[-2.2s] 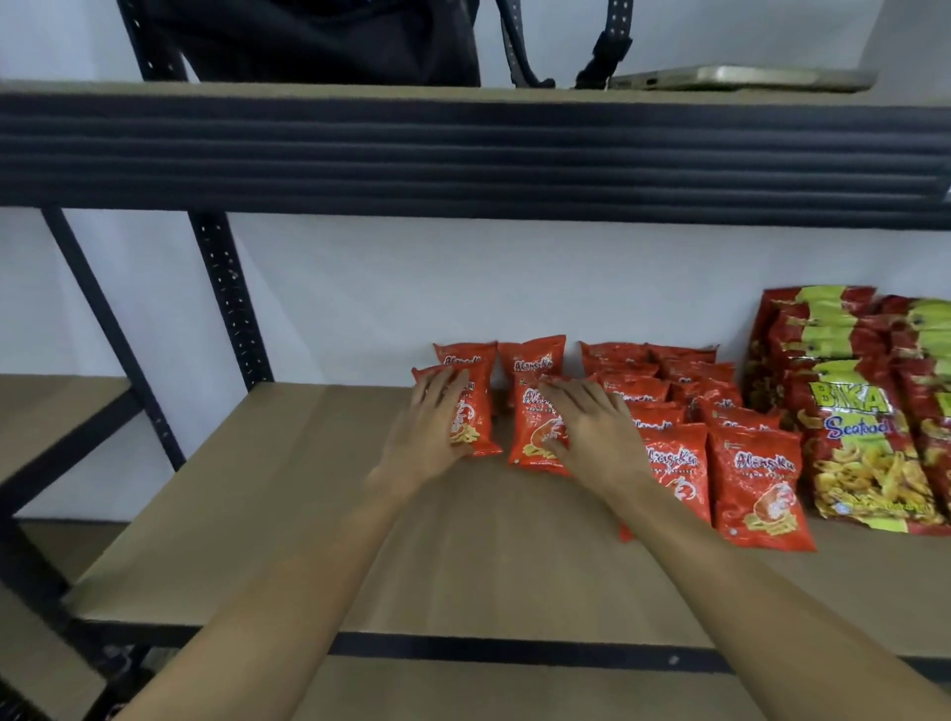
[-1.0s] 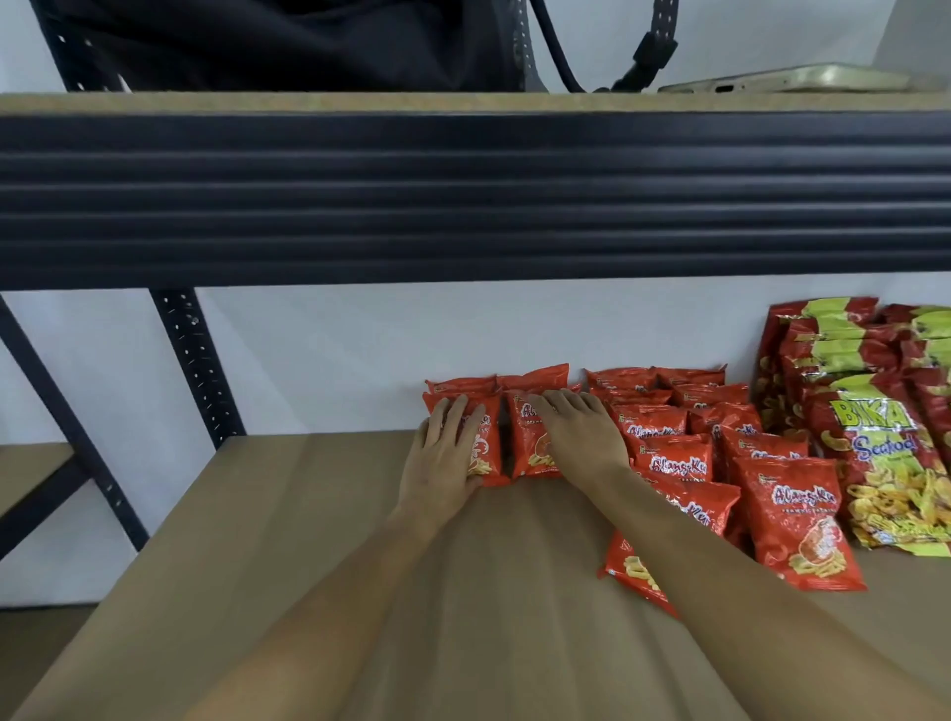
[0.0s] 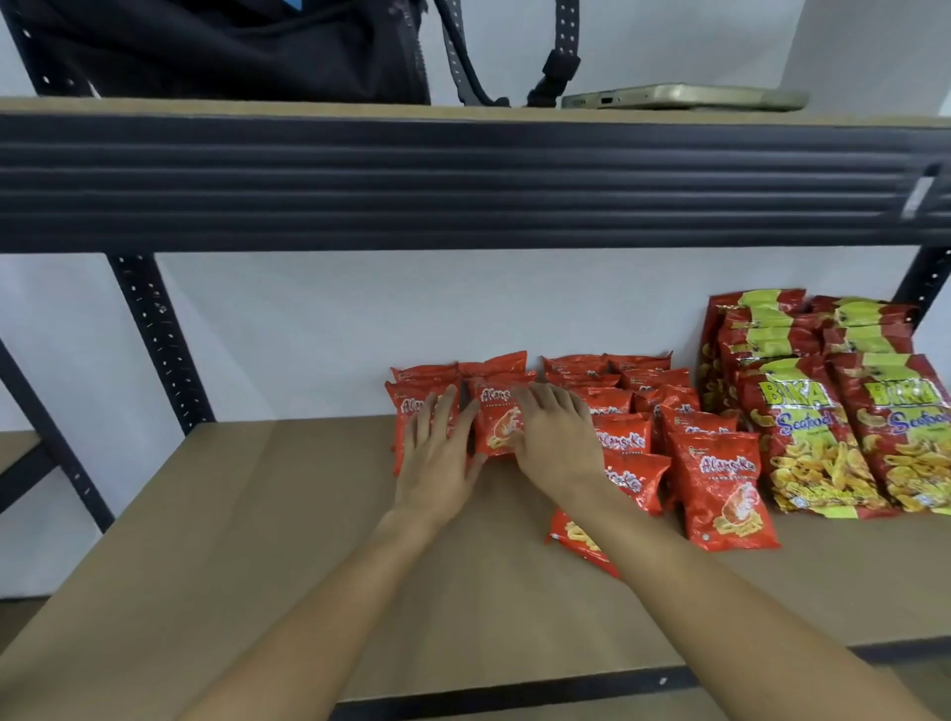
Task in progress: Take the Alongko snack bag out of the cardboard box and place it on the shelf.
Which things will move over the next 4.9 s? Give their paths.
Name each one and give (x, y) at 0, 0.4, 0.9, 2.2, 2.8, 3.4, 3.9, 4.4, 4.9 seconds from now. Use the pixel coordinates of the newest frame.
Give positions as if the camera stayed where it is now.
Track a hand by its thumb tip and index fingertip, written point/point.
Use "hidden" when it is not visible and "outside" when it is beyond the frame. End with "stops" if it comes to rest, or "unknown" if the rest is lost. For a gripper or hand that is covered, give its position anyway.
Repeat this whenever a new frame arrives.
red Alongko snack bag: (612, 505) (615, 517) (633, 501) (638, 486) stops
left hand: (481, 451)/(470, 403) (607, 548)/(605, 456) (645, 546)/(628, 463) (661, 558)/(642, 513) outside outside outside outside outside
right hand: (522, 434)/(518, 393) (671, 467)/(671, 423) (734, 535)/(726, 471) (735, 560)/(728, 514) outside outside outside outside outside

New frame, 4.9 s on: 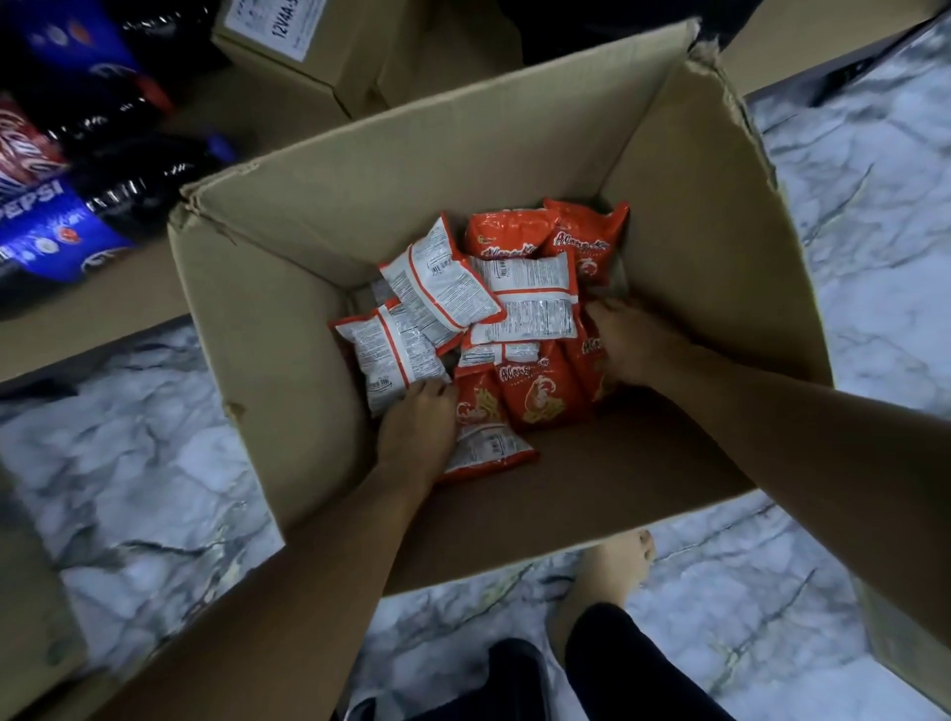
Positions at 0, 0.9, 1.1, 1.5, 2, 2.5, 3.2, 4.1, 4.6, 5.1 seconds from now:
red Alongko snack bag: (474, 401) (453, 386) (425, 340) hidden hidden hidden hidden hidden hidden hidden
red Alongko snack bag: (591, 357) (689, 312) outside hidden hidden hidden hidden hidden hidden hidden
left hand: (463, 414)/(455, 379) (408, 404)/(412, 381) (358, 369)/(363, 344) unknown
right hand: (586, 364)/(579, 300) (675, 297)/(667, 225) (893, 203)/(920, 0) unknown

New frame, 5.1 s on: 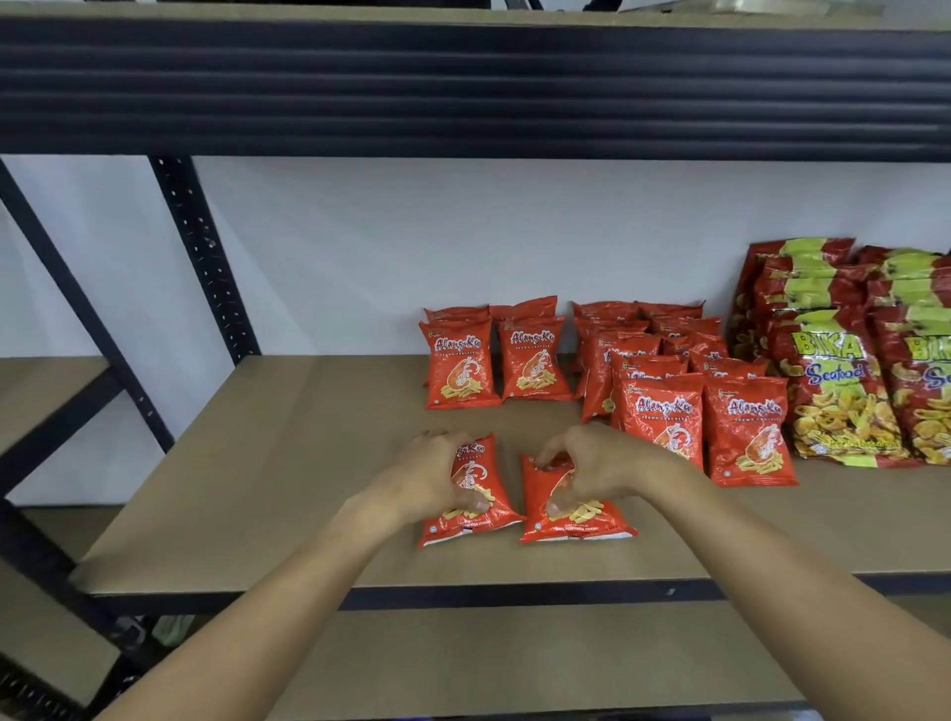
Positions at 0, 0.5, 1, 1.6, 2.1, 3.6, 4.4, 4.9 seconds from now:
red Alongko snack bag: (468, 492) (464, 437) (467, 391) (469, 388) (467, 389) (459, 373) (438, 371) (438, 371)
red Alongko snack bag: (571, 502) (556, 444) (541, 375) (537, 381) (540, 381) (538, 376) (531, 386) (531, 386)
left hand: (491, 507)/(476, 431) (482, 449)/(461, 377) (471, 417)/(462, 351) (472, 412)/(464, 348) (462, 417)/(461, 359) (478, 423)/(480, 380) (695, 653)/(688, 608) outside
right hand: (547, 510)/(536, 457) (533, 443)/(527, 412) (542, 399)/(533, 369) (535, 405)/(529, 351) (555, 417)/(541, 384) (560, 420)/(550, 392) (788, 637)/(755, 594) outside

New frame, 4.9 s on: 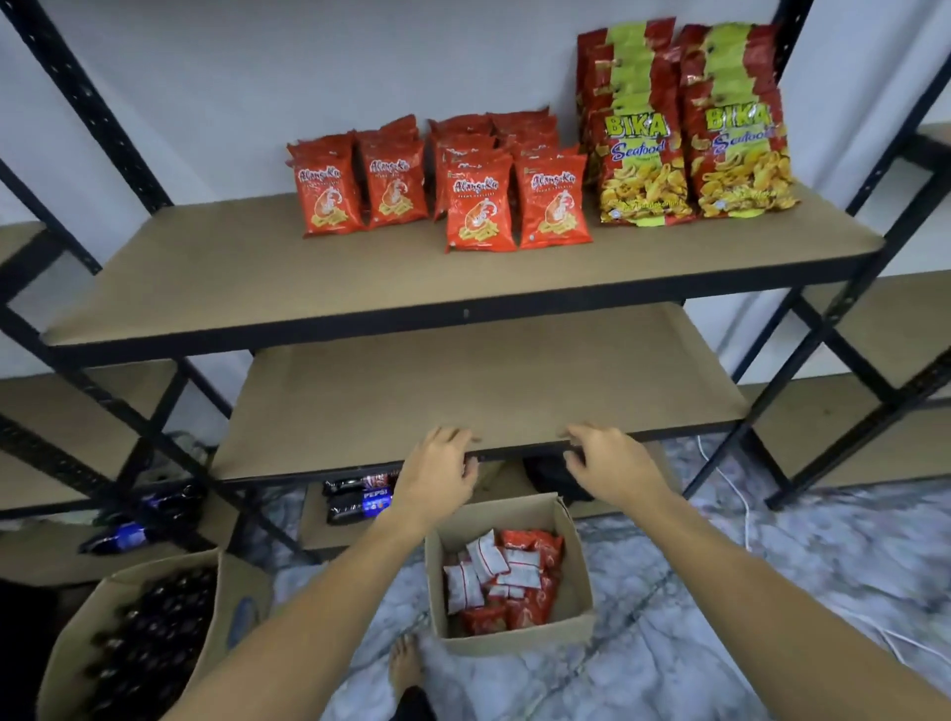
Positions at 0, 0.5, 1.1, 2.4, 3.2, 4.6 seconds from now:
red Alongko snack bag: (484, 618) (484, 618) (484, 618) (487, 597) (480, 513) (314, 259)
red Alongko snack bag: (526, 611) (526, 611) (526, 611) (538, 598) (553, 503) (394, 256)
left hand: (469, 457)/(478, 439) (467, 525)/(477, 520) (479, 595)/(483, 587) (485, 590)/(489, 581) (462, 501)/(472, 477) (321, 228)/(336, 227)
right hand: (571, 449)/(560, 433) (551, 528)/(548, 512) (539, 588)/(544, 593) (542, 585)/(551, 577) (568, 496)/(561, 471) (419, 226)/(419, 205)

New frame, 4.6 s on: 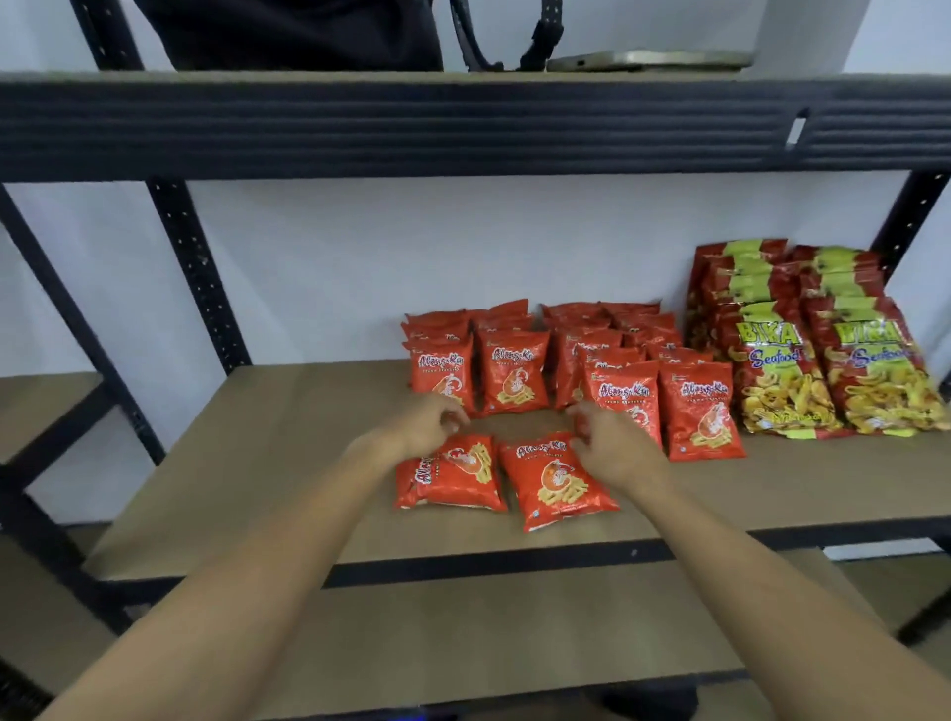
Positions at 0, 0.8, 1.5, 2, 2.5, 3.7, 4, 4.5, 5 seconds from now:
red Alongko snack bag: (452, 474) (459, 488) (432, 488) (439, 464) (441, 401) (449, 398) (448, 394) (447, 390) (439, 390)
red Alongko snack bag: (554, 480) (539, 484) (549, 491) (544, 465) (527, 389) (518, 386) stops
left hand: (452, 429)/(466, 427) (456, 485)/(486, 452) (412, 444)/(414, 445) (437, 414)/(438, 399) (444, 368)/(452, 346) (468, 406)/(451, 360) (467, 406)/(452, 358) (469, 410)/(450, 356) (458, 407)/(459, 365)
right hand: (574, 440)/(568, 412) (516, 465)/(523, 435) (525, 439)/(521, 438) (523, 403)/(520, 407) (529, 339)/(508, 344) (505, 402)/(511, 353) (503, 401)/(509, 352) (504, 399)/(509, 350) (519, 402)/(516, 364)

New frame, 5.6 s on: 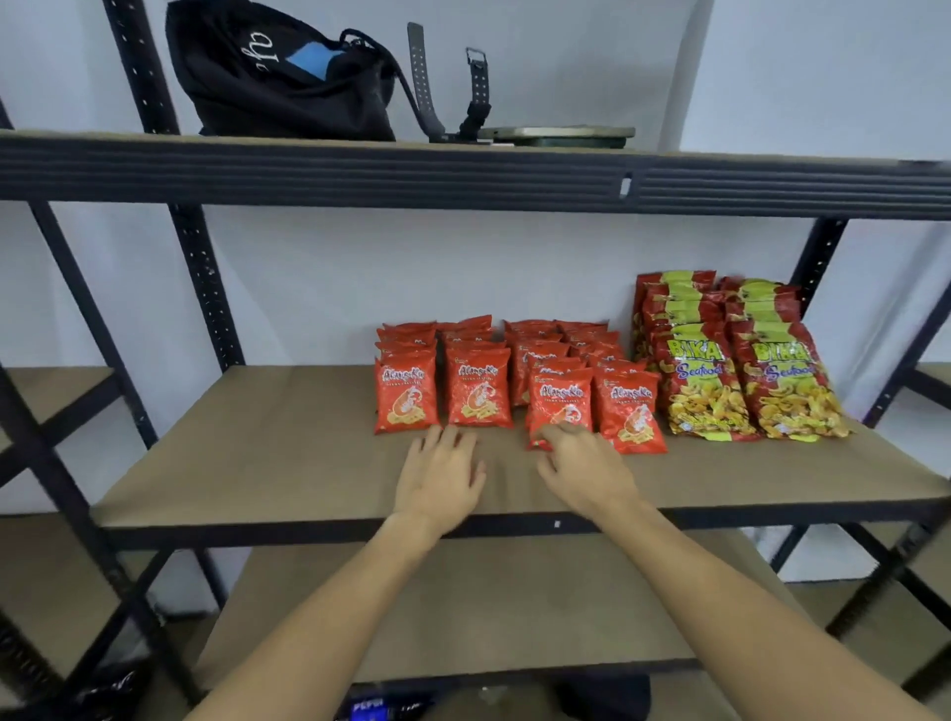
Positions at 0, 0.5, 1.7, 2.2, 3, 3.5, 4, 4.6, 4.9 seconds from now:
red Alongko snack bag: hidden outside outside outside outside outside outside (435, 545) (409, 481)
red Alongko snack bag: hidden outside outside outside outside outside outside (558, 557) (532, 486)
left hand: (479, 458)/(473, 438) (591, 616)/(584, 584) outside outside outside outside outside/(504, 698) (447, 567)/(413, 516) (409, 496)/(391, 449)
right hand: (546, 450)/(538, 433) (666, 608)/(648, 585) outside outside outside outside outside/(633, 689) (565, 556)/(569, 498) (537, 479)/(542, 435)

